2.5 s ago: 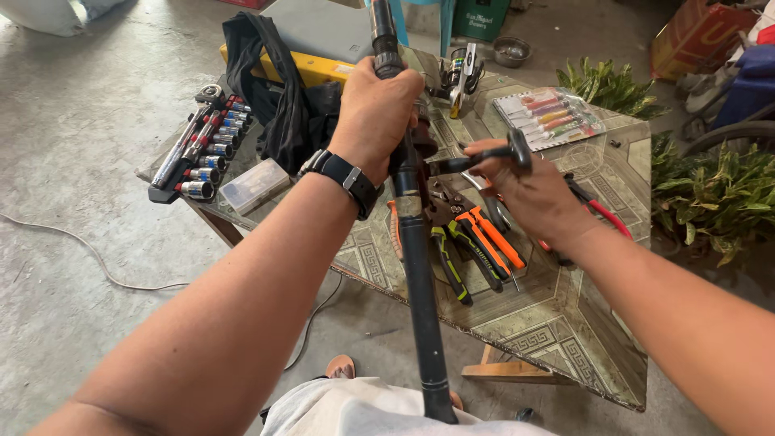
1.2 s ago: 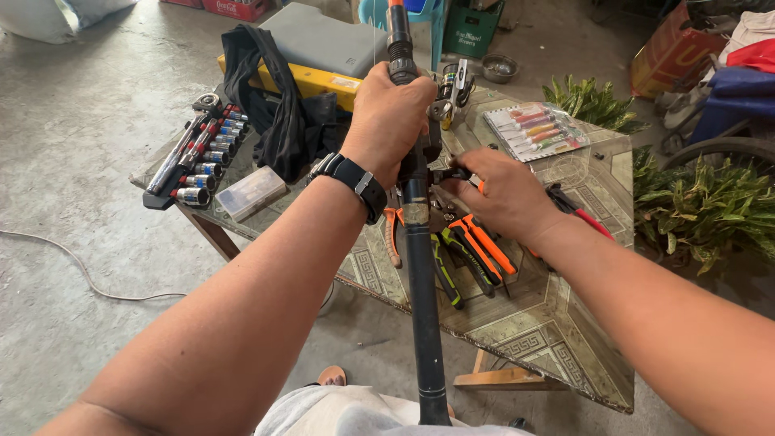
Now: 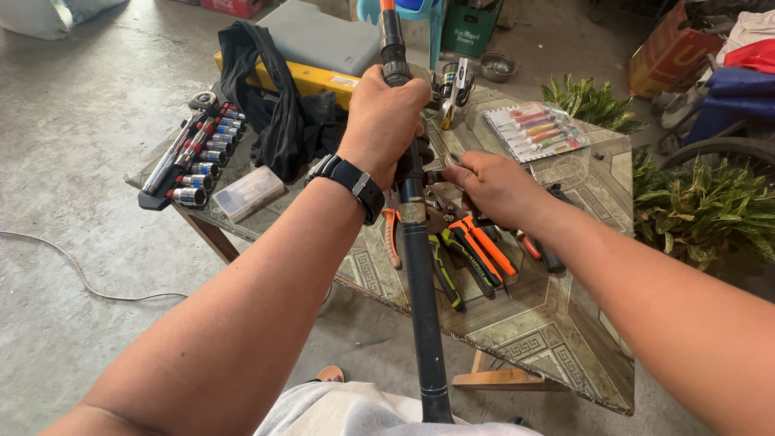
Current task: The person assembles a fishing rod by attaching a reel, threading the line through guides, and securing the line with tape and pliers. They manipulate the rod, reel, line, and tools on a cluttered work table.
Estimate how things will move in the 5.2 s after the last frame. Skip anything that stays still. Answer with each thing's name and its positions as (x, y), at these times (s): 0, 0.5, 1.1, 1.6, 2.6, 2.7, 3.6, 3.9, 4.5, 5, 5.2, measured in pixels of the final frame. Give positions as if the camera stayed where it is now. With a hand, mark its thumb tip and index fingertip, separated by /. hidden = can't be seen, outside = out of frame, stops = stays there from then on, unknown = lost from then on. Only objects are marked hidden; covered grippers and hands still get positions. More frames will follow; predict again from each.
blue and orange fishing rod with red reel: (411, 184) (415, 185) (417, 184) (419, 183) (424, 184) (423, 184) (430, 179) (457, 188) (524, 138) (674, 210) (748, 241)
left hand: (424, 88)/(412, 89) (427, 94)/(419, 93) (432, 89)/(424, 87) (435, 90)/(425, 87) (443, 89)/(431, 87) (441, 90)/(430, 88) (452, 86)/(442, 83) (480, 92)/(468, 85) (552, 140)/(524, 127) (486, 82)/(474, 97) (434, 24)/(425, 41)
right hand: (448, 173)/(460, 187) (459, 167)/(459, 189) (471, 198)/(463, 167) (475, 170)/(459, 169) (482, 142)/(470, 172) (478, 147)/(468, 176) (483, 148)/(477, 179) (524, 103)/(523, 136) outside/(512, 20) (701, 41)/(672, 69) outside/(753, 103)

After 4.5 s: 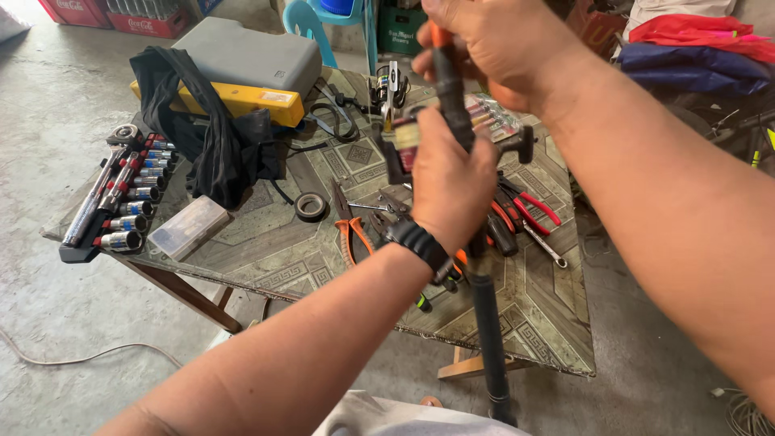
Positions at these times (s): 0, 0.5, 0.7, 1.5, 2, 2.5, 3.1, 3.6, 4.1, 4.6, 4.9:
blue and orange fishing rod with red reel: (460, 133) (602, 189) (668, 210) (751, 288) (760, 353) outside (744, 397) (721, 389) (716, 384) (687, 371) (662, 345)
thin fishing line: hidden hidden hidden (579, 58) outside (485, 33) (530, 81) (599, 62) (615, 54) (576, 61) (537, 66)
left hand: (487, 132)/(459, 122) (415, 82)/(407, 97) (356, 27)/(350, 45) outside outside/(431, 14) (489, 58)/(495, 59) (534, 109)/(543, 109) (608, 78)/(614, 79) (621, 70)/(623, 65) (571, 83)/(580, 80) (557, 92)/(546, 91)
right hand: outside/(429, 18) (601, 26)/(581, 55) (695, 44)/(655, 81) (765, 237)/(709, 258) (765, 314)/(734, 331) outside/(767, 372) (740, 353)/(716, 379) (719, 343)/(693, 370) (712, 338)/(688, 369) (683, 334)/(662, 362) (658, 322)/(643, 355)

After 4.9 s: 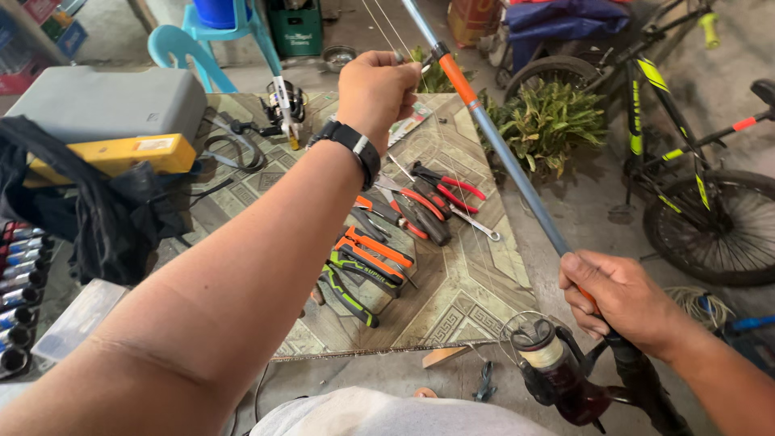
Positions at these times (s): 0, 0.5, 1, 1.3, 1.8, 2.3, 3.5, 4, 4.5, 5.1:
blue and orange fishing rod with red reel: (576, 276) (545, 240) (534, 219) (515, 197) (429, 162) (371, 160) (360, 134) (353, 143) (352, 149) (347, 185)
thin fishing line: (391, 42) (338, 21) (313, 22) (261, 56) (162, 124) (123, 186) (112, 174) (155, 192) (162, 201) (158, 229)
left hand: (418, 64)/(410, 65) (367, 37)/(363, 36) (353, 39)/(350, 43) (318, 77)/(322, 77) (241, 124)/(245, 123) (213, 166)/(215, 164) (169, 173)/(176, 169) (223, 198)/(232, 194) (208, 203)/(218, 200) (217, 229)/(227, 227)
right hand: (567, 257)/(565, 290) (547, 241)/(549, 274) (541, 226)/(545, 261) (533, 212)/(547, 241) (474, 180)/(492, 195) (437, 166)/(466, 178) (416, 147)/(441, 147) (411, 158)/(436, 160) (412, 167)/(438, 167) (406, 196)/(434, 198)

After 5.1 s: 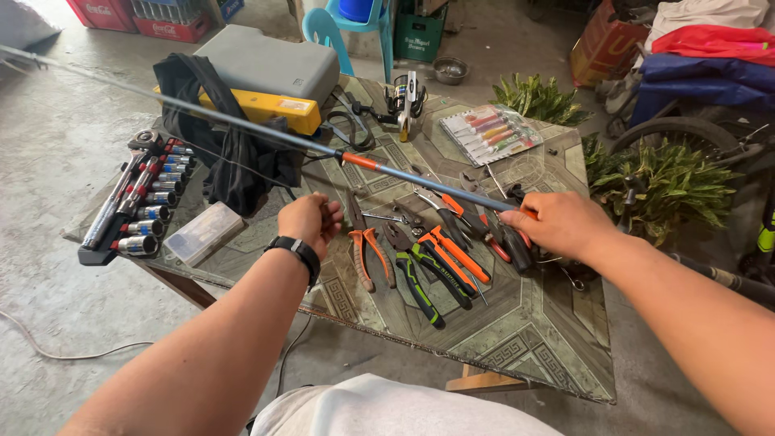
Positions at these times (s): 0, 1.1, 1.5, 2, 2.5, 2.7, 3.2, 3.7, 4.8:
blue and orange fishing rod with red reel: (448, 190) (440, 214) (440, 233) (441, 188) (429, 199) (428, 202) (425, 217) stops
thin fishing line: (272, 182) (277, 200) (282, 187) (270, 184) (264, 185) (264, 191) (267, 191) (262, 191) (270, 211)
left hand: (318, 197)/(326, 197) (315, 218)/(322, 218) (314, 213)/(322, 213) (307, 199)/(316, 200) (304, 205)/(313, 207) (305, 211)/(314, 211) (308, 208)/(317, 209) (310, 212)/(318, 214) (320, 232)/(325, 235)
right hand: (506, 217)/(532, 227) (505, 243)/(524, 252) (506, 261)/(535, 278) (523, 229)/(541, 233) (496, 247)/(518, 248) (497, 249)/(517, 250) (508, 267)/(516, 257) (510, 269)/(515, 250) (446, 315)/(444, 286)

